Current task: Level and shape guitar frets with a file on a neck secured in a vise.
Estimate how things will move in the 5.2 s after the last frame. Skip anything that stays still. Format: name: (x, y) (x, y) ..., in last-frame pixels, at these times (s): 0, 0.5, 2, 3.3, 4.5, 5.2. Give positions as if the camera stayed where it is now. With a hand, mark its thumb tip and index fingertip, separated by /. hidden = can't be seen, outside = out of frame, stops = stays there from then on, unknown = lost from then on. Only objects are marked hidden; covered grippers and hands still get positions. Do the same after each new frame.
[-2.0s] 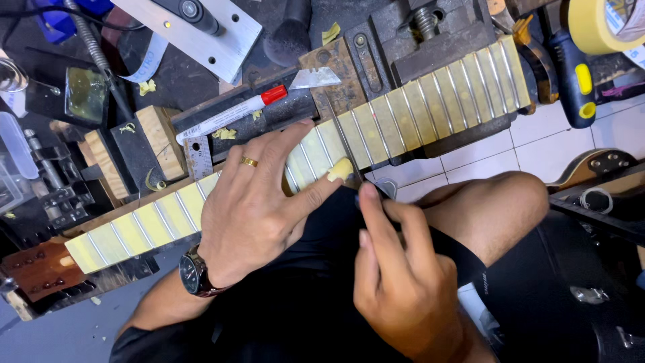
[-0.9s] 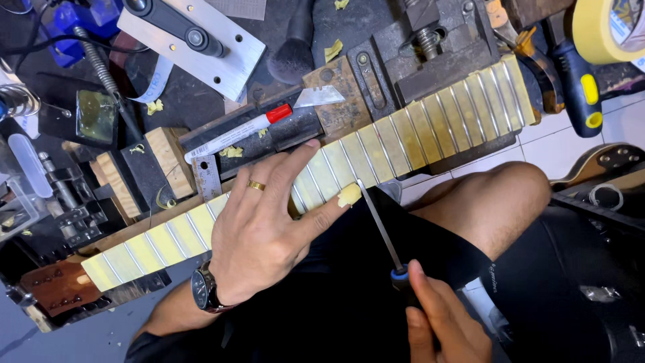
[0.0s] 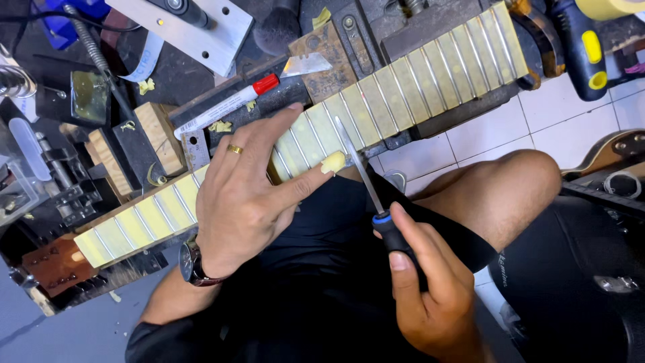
fret file with black and blue handle: (378, 207) (393, 185) (350, 167) (364, 205) (362, 195) (356, 169)
left hand: (307, 163)/(334, 157) (314, 170)/(329, 162) (294, 155)/(333, 149) (306, 160)/(327, 151) (285, 160)/(331, 142) (288, 167)/(332, 151)
right hand: (399, 255)/(396, 207) (412, 239)/(411, 194) (360, 216)/(358, 178) (372, 254)/(375, 213) (367, 243)/(372, 204) (368, 212)/(364, 178)

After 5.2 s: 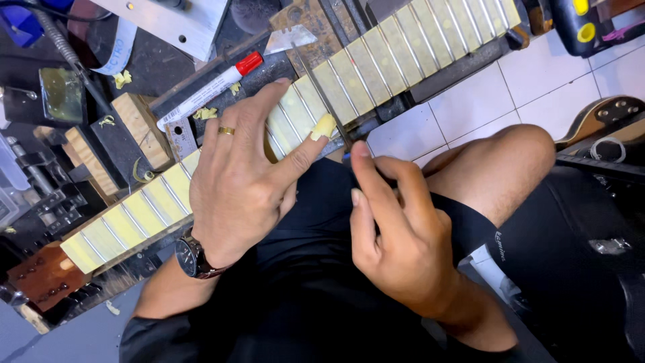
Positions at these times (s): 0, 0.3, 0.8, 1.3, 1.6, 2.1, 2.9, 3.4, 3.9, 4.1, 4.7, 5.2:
fret file with black and blue handle: (348, 143) (356, 165) (379, 199) (368, 194) (377, 205) (368, 195) (380, 207) (391, 181) (347, 135) (381, 193) (350, 143) (383, 207)
left hand: (278, 152)/(322, 127) (267, 158)/(325, 124) (275, 145)/(325, 124) (299, 143)/(327, 123) (279, 138)/(318, 118) (302, 145)/(319, 122) (277, 144)/(323, 123) (306, 141)/(326, 128) (306, 140)/(327, 117) (304, 139)/(326, 114) (308, 146)/(325, 124) (310, 141)/(326, 120)
right hand: (364, 187)/(357, 151) (369, 205)/(367, 170) (392, 236)/(390, 206) (382, 242)/(357, 206) (393, 236)/(375, 217) (382, 238)/(369, 207) (385, 241)/(388, 216) (417, 227)/(413, 187) (372, 179)/(359, 135) (401, 236)/(393, 197) (368, 188)/(358, 152) (397, 251)/(398, 215)

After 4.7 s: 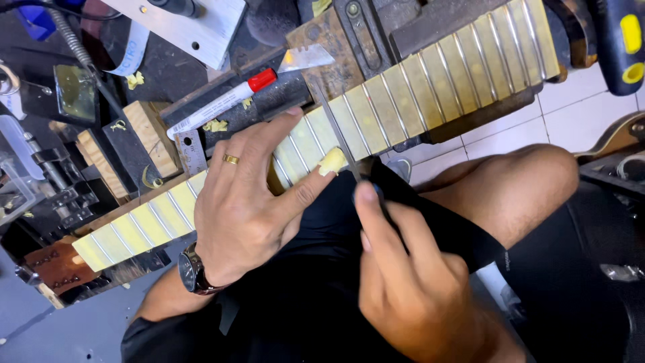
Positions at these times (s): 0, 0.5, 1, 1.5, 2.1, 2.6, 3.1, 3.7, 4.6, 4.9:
fret file with black and blue handle: (358, 179) (387, 240) (384, 233) (377, 210) (387, 237) (366, 195) (364, 189) (381, 231) (370, 229) (374, 237)
left hand: (314, 176)/(333, 157) (317, 169)/(334, 156) (334, 185)/(294, 117) (311, 171)/(338, 164) (324, 173)/(342, 156) (310, 173)/(333, 159) (312, 171)/(326, 157) (307, 168)/(326, 146) (319, 168)/(316, 161) (315, 172)/(318, 166)
right hand: (372, 228)/(366, 190) (397, 287)/(402, 251) (394, 276)/(396, 244) (391, 262)/(396, 216) (395, 275)/(395, 251) (376, 240)/(375, 206) (373, 240)/(369, 198) (388, 268)/(378, 250) (379, 271)/(379, 244) (387, 270)/(382, 253)

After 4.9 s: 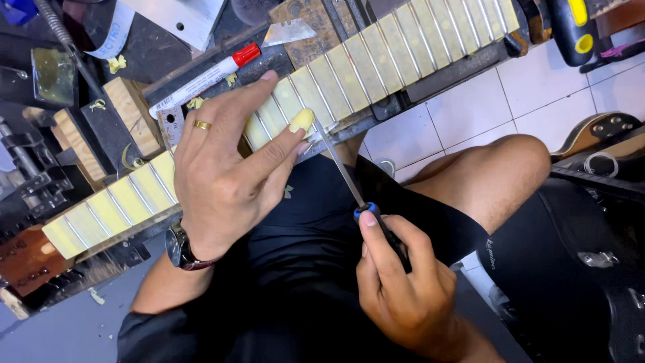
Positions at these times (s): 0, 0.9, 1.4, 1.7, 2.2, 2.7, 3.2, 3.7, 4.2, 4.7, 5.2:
fret file with black and blue handle: (360, 201) (366, 208) (360, 177) (373, 169) (350, 143) (360, 166) (402, 169) (380, 183) (362, 135) (353, 116) (367, 145)
left hand: (300, 133)/(303, 123) (285, 131)/(320, 115) (285, 128)/(320, 111) (304, 131)/(318, 119) (288, 128)/(322, 117) (293, 131)/(319, 111) (303, 129)/(305, 119) (313, 130)/(331, 114) (304, 121)/(330, 107) (310, 125)/(330, 103) (292, 120)/(323, 104)
right hand: (374, 234)/(367, 215) (374, 243)/(361, 227) (367, 210)/(353, 190) (394, 217)/(397, 176) (364, 182)/(352, 155) (379, 216)/(381, 169) (414, 220)/(427, 178) (389, 227)/(392, 196) (384, 181)/(365, 146) (378, 167)/(357, 128) (380, 192)/(368, 159)

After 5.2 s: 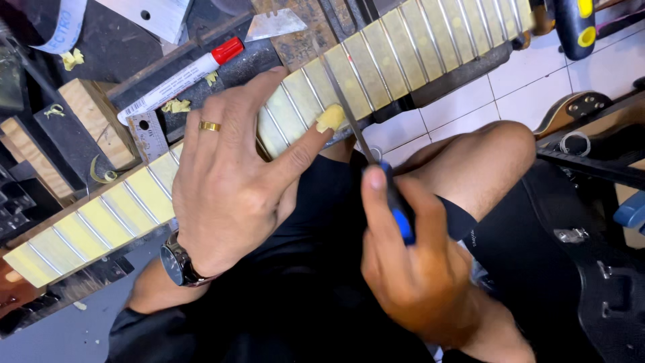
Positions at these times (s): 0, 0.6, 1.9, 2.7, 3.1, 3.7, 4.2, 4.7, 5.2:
fret file with black and blue handle: (370, 158) (373, 174) (352, 133) (371, 160) (383, 181) (370, 159) (390, 199) (387, 194) (412, 188)
left hand: (287, 132)/(322, 116) (294, 136)/(327, 115) (318, 129)/(317, 126) (313, 128)/(329, 115) (294, 125)/(331, 112) (305, 131)/(338, 120) (285, 125)/(336, 118) (270, 134)/(334, 116) (321, 129)/(331, 116)
right hand: (385, 208)/(371, 173) (378, 223)/(385, 182) (366, 164)/(349, 140) (388, 209)/(375, 172) (387, 220)/(394, 191) (380, 212)/(372, 171) (398, 228)/(394, 215) (392, 226)/(399, 205) (420, 238)/(433, 205)

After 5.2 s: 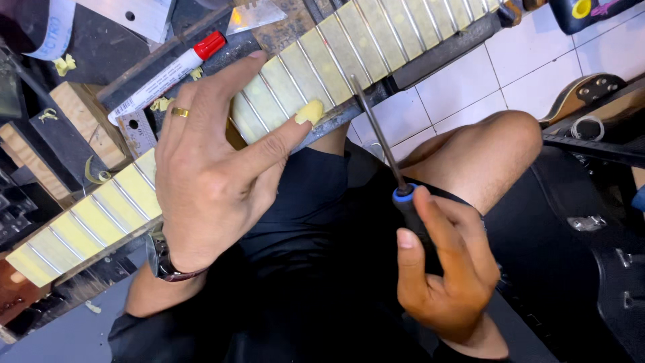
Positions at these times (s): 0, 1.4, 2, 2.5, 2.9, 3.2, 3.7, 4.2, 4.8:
fret file with black and blue handle: (399, 179) (376, 196) (346, 137) (377, 181) (359, 150) (347, 131) (340, 126) (360, 162) (406, 166)
left hand: (301, 123)/(308, 108) (278, 114)/(312, 100) (262, 117)/(309, 102) (270, 116)/(318, 102) (276, 117)/(318, 102) (280, 115)/(314, 95) (289, 117)/(309, 98) (297, 114)/(310, 93) (282, 110)/(303, 108)
right hand: (409, 229)/(421, 195) (386, 222)/(382, 208) (361, 184)/(355, 143) (389, 224)/(391, 196) (372, 199)/(371, 161) (359, 181)/(356, 141) (358, 174)/(350, 134) (367, 207)/(370, 170) (414, 219)/(430, 186)

